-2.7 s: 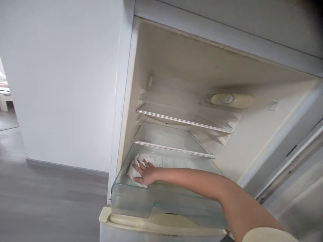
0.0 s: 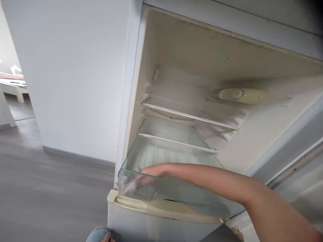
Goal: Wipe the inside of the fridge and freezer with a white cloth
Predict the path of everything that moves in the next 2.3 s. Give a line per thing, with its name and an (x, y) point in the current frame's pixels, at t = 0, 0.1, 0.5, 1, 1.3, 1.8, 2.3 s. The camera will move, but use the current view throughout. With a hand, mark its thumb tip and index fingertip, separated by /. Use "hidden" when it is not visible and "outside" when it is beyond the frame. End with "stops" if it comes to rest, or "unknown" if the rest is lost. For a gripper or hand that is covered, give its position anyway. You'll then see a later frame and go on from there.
white cloth: (129, 185) (137, 186) (181, 187) (177, 185) (174, 184) (132, 183) (198, 194)
right hand: (140, 186)/(136, 190) (139, 186)/(138, 190) (172, 184)/(175, 192) unknown

